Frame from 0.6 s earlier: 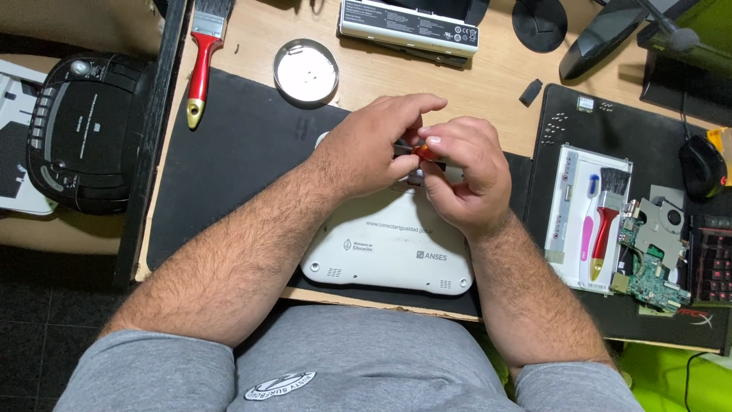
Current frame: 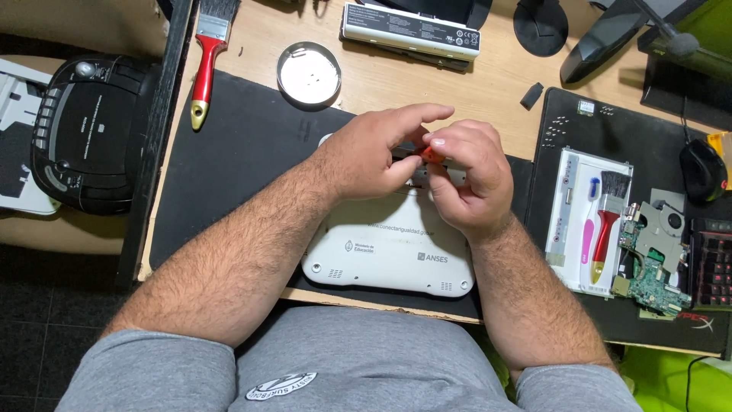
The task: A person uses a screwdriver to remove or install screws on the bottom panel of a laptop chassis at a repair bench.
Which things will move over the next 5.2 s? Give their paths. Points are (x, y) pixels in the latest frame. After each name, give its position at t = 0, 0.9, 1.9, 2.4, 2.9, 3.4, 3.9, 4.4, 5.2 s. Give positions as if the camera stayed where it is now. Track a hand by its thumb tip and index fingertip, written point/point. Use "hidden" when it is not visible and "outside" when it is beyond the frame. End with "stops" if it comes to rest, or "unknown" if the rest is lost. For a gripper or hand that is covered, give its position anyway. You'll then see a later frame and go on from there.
orange-handled screwdriver: (431, 153) (438, 149) (479, 143) (483, 159) (471, 158) (469, 159) (464, 159) (467, 155) (468, 153)
left hand: (421, 163)/(450, 112) (432, 159)/(445, 109) (319, 73)/(320, 65) (375, 97)/(378, 92) (389, 146)/(397, 148) (382, 143)/(386, 155) stops
right hand: (425, 162)/(429, 147) (435, 150)/(440, 136) (487, 143)/(516, 133) (484, 149)/(497, 145) (450, 149)/(468, 148) (450, 150)/(467, 149) (470, 161)/(470, 147) (496, 153)/(474, 152) (481, 155)/(472, 136)

